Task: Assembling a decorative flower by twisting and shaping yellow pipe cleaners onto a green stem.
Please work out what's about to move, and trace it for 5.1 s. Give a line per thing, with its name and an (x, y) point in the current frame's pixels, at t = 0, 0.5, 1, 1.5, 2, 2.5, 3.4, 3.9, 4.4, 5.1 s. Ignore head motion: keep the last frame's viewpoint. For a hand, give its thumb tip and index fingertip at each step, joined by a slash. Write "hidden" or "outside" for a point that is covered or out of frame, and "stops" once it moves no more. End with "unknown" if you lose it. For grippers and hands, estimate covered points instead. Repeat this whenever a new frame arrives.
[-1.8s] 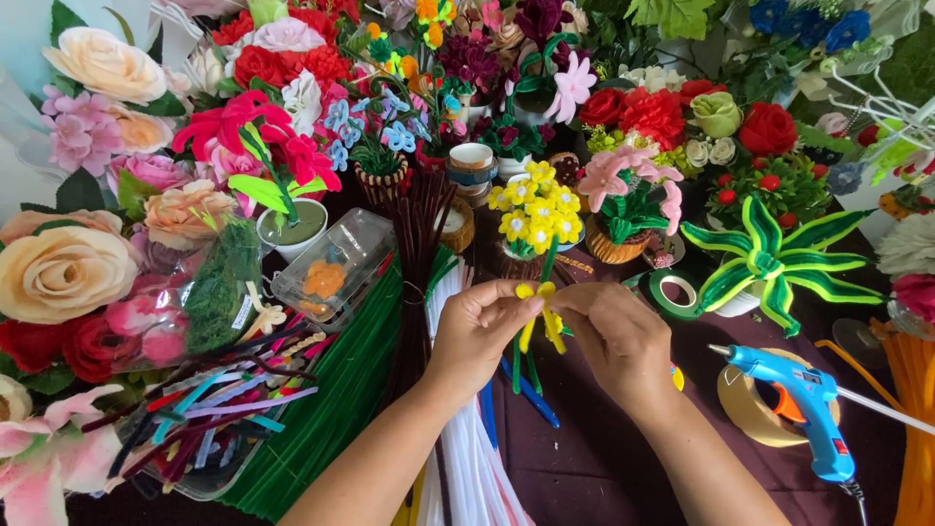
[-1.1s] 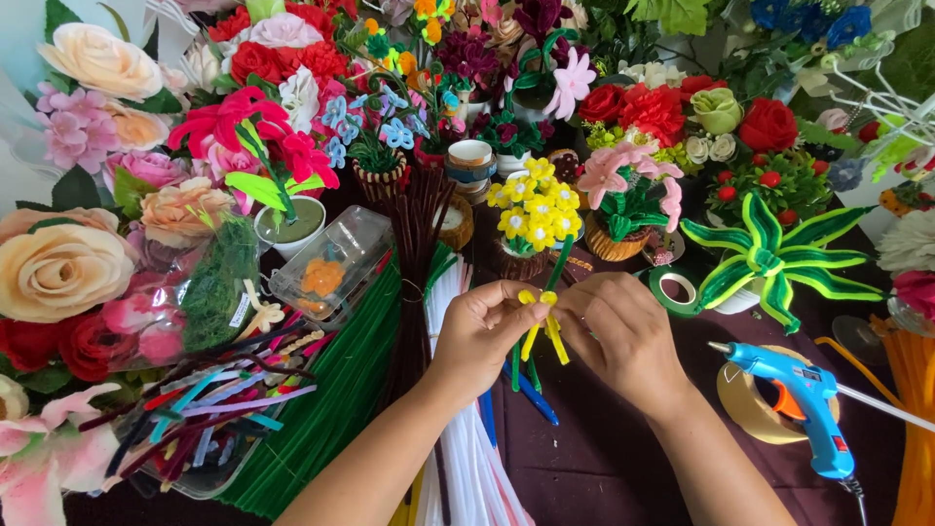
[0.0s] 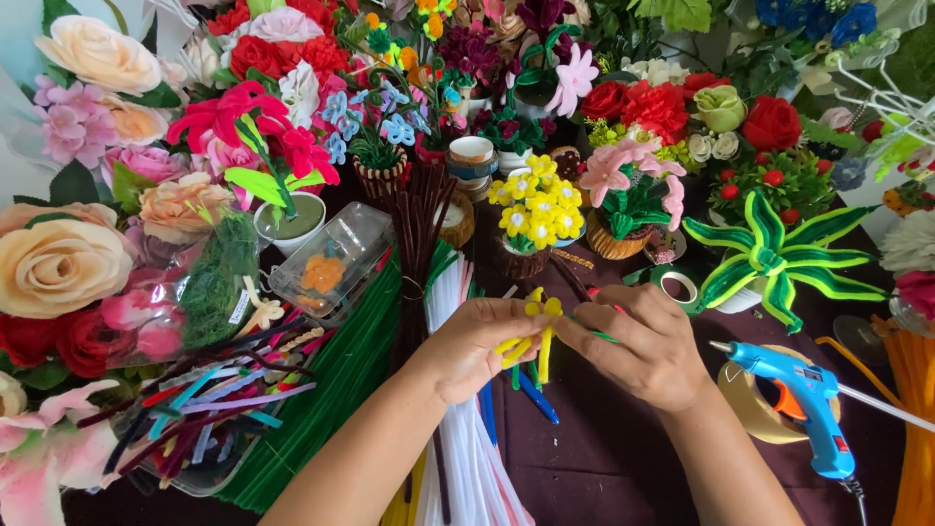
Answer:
yellow pipe cleaner flower with green stem: (539, 313) (544, 304) (539, 306) (532, 288) (534, 295) (545, 305) (544, 300) (548, 300) (543, 304) (542, 309)
left hand: (546, 321)/(550, 319) (552, 308)/(551, 300) (550, 316)/(547, 297) (532, 292)/(530, 268) (536, 298)/(540, 289) (554, 312)/(554, 303) (546, 310)/(552, 295) (544, 309)/(549, 295) (544, 310)/(550, 297) (541, 316)/(545, 302)
right hand: (569, 323)/(560, 330) (564, 307)/(561, 315) (555, 304)/(555, 309) (556, 302)/(553, 292) (573, 314)/(549, 301) (569, 329)/(557, 331) (559, 306)/(560, 308) (555, 306)/(562, 305) (561, 307)/(557, 310) (559, 307)/(553, 319)

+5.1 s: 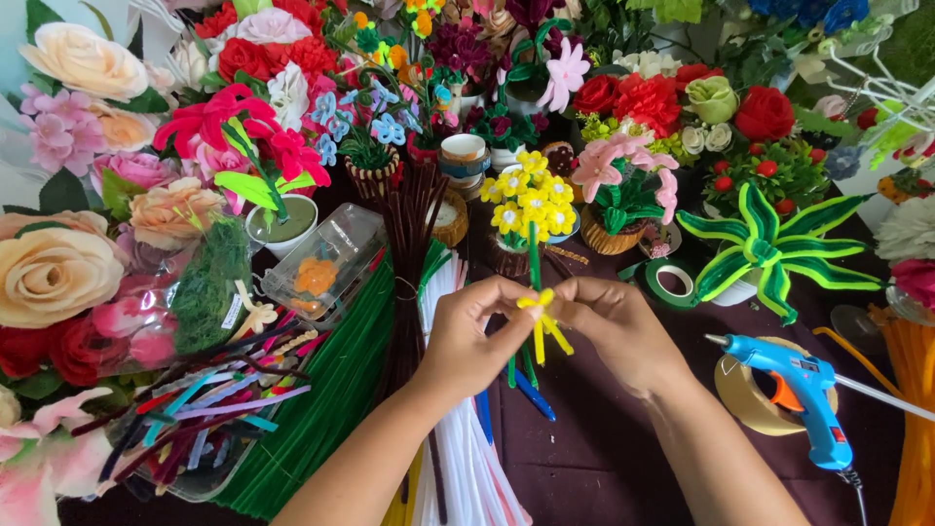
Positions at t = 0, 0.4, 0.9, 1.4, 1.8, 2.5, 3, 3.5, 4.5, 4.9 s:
yellow pipe cleaner flower with green stem: (538, 305) (531, 305) (545, 308) (546, 302) (535, 293) (520, 275) (536, 294) (530, 283) (518, 284) (513, 278)
left hand: (536, 312)/(540, 298) (533, 313)/(534, 304) (545, 318)/(548, 304) (545, 314)/(548, 302) (533, 304)/(533, 288) (516, 284)/(516, 266) (537, 306)/(538, 292) (528, 295)/(523, 285) (531, 291)/(527, 276) (522, 282)/(521, 271)
right hand: (554, 303)/(549, 315) (555, 315)/(549, 314) (559, 309)/(560, 320) (563, 294)/(554, 311) (557, 291)/(561, 284) (593, 276)/(583, 294) (545, 293)/(546, 301) (536, 295)/(545, 271) (543, 285)/(544, 293) (556, 287)/(542, 262)

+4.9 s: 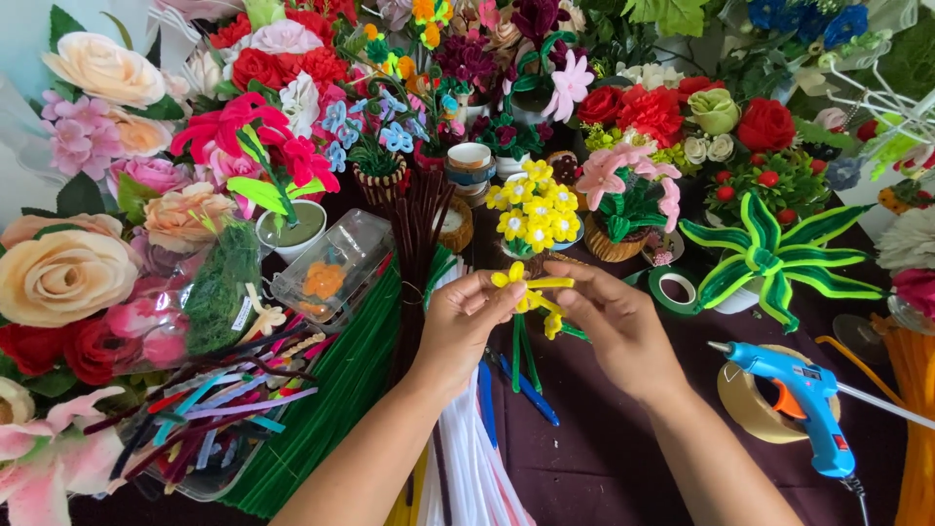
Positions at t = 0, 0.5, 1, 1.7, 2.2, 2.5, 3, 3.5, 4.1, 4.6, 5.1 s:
yellow pipe cleaner flower with green stem: (517, 283) (533, 300) (546, 311) (541, 308) (544, 312) (543, 314) (534, 295) (539, 303) (535, 306) (544, 310) (539, 302)
left hand: (525, 288)/(525, 277) (541, 307)/(542, 307) (545, 302)/(556, 310) (551, 317)/(557, 316) (550, 324)/(554, 314) (551, 325)/(555, 318) (535, 301)/(536, 295) (543, 309)/(545, 302) (535, 313)/(532, 310) (547, 321)/(543, 314) (536, 307)/(537, 300)
right hand: (559, 293)/(545, 268) (567, 312)/(548, 308) (564, 328)/(561, 332) (547, 330)/(557, 313) (557, 307)/(557, 314) (550, 310)/(551, 321) (553, 305)/(550, 303) (554, 303)/(558, 312) (558, 311)/(544, 307) (554, 315)/(557, 315) (553, 303)/(551, 310)

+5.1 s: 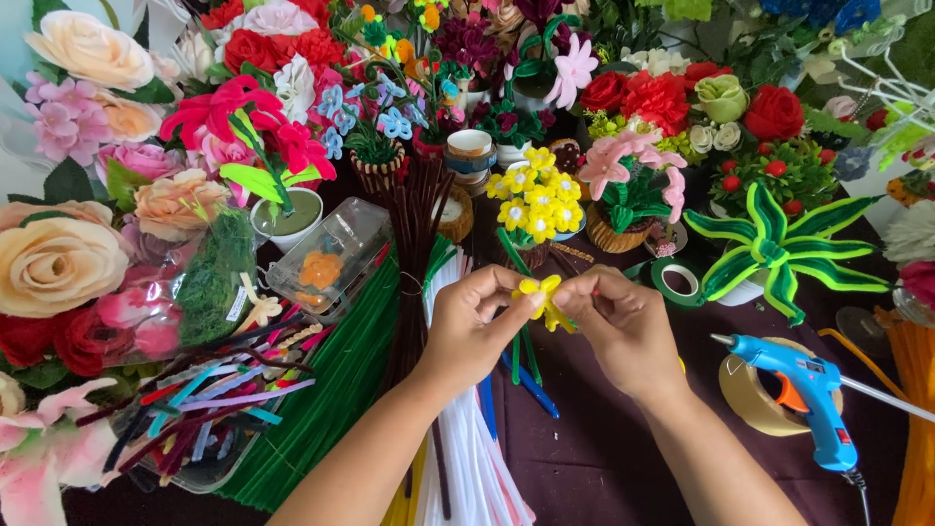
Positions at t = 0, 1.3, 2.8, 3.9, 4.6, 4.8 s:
left hand: (538, 300)/(539, 293) (545, 299)/(542, 296) (533, 280)/(536, 276) (536, 287)/(537, 280) (553, 308)/(551, 302) (545, 298)/(552, 296)
right hand: (555, 296)/(552, 303) (563, 285)/(556, 309) (540, 297)/(545, 289) (583, 276)/(564, 264) (575, 322)/(564, 329) (576, 319)/(569, 324)

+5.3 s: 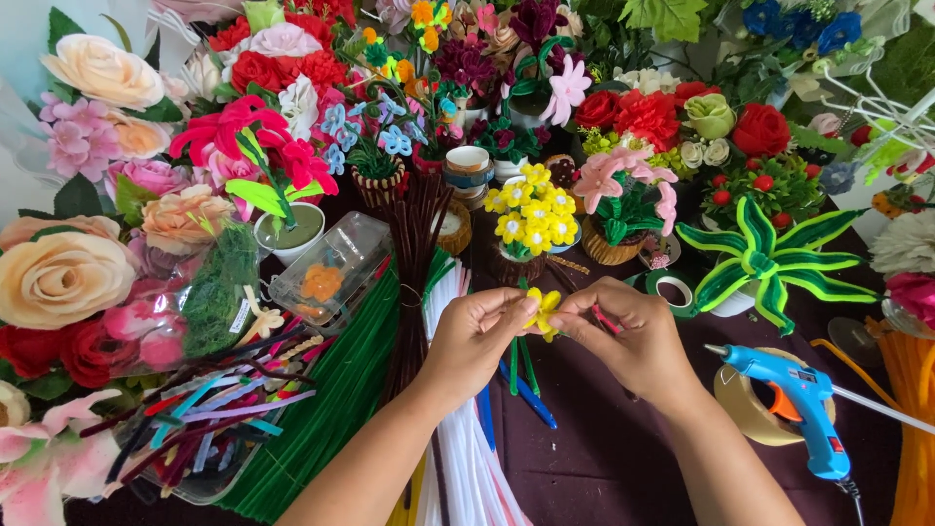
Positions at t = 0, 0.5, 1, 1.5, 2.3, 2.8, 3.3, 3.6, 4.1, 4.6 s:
left hand: (539, 304)/(553, 303) (543, 308)/(548, 297) (542, 314)/(544, 304) (548, 319)/(553, 311) (550, 317)/(550, 310) (538, 315)/(535, 313) (540, 320)/(538, 321) (540, 329)/(544, 332) (554, 320)/(548, 314) (542, 308)/(543, 306)
right hand: (551, 320)/(556, 320) (552, 314)/(561, 318) (554, 312)/(562, 316) (553, 313)/(567, 317) (553, 314)/(556, 320) (557, 313)/(551, 313) (563, 318)/(557, 328) (562, 323)/(558, 341) (562, 308)/(566, 315) (560, 307)/(563, 318)

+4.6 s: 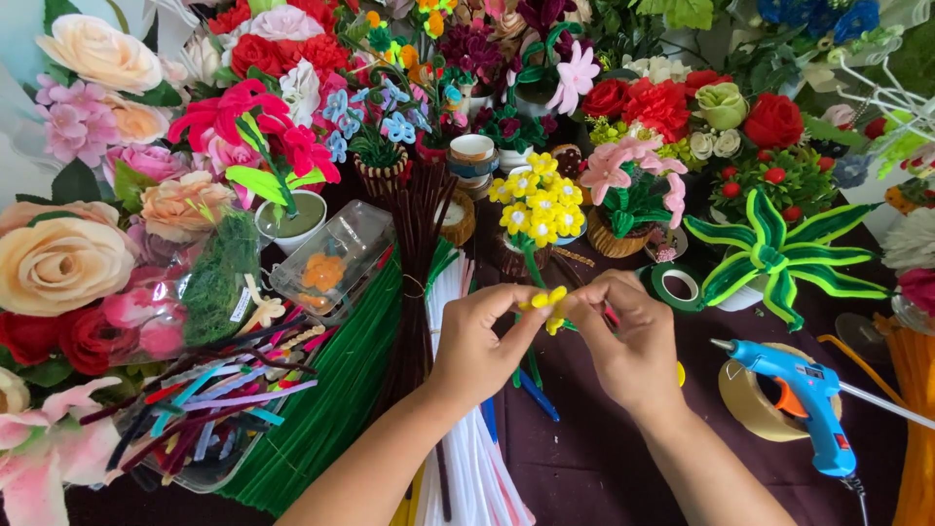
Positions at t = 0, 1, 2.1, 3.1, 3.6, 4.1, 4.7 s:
yellow pipe cleaner flower with green stem: (545, 301) (527, 278) (535, 287) (544, 296) (548, 299) (546, 295) (550, 311)
left hand: (548, 303)/(549, 300) (531, 285)/(532, 274) (543, 294)/(540, 288) (551, 308)/(552, 299) (552, 313)/(552, 303) (546, 309)/(545, 301) (552, 317)/(551, 313)
right hand: (566, 301)/(569, 313) (531, 307)/(540, 307) (572, 285)/(566, 279) (566, 288)/(559, 297) (571, 298)/(561, 302) (574, 295)/(567, 294) (567, 297)/(570, 311)

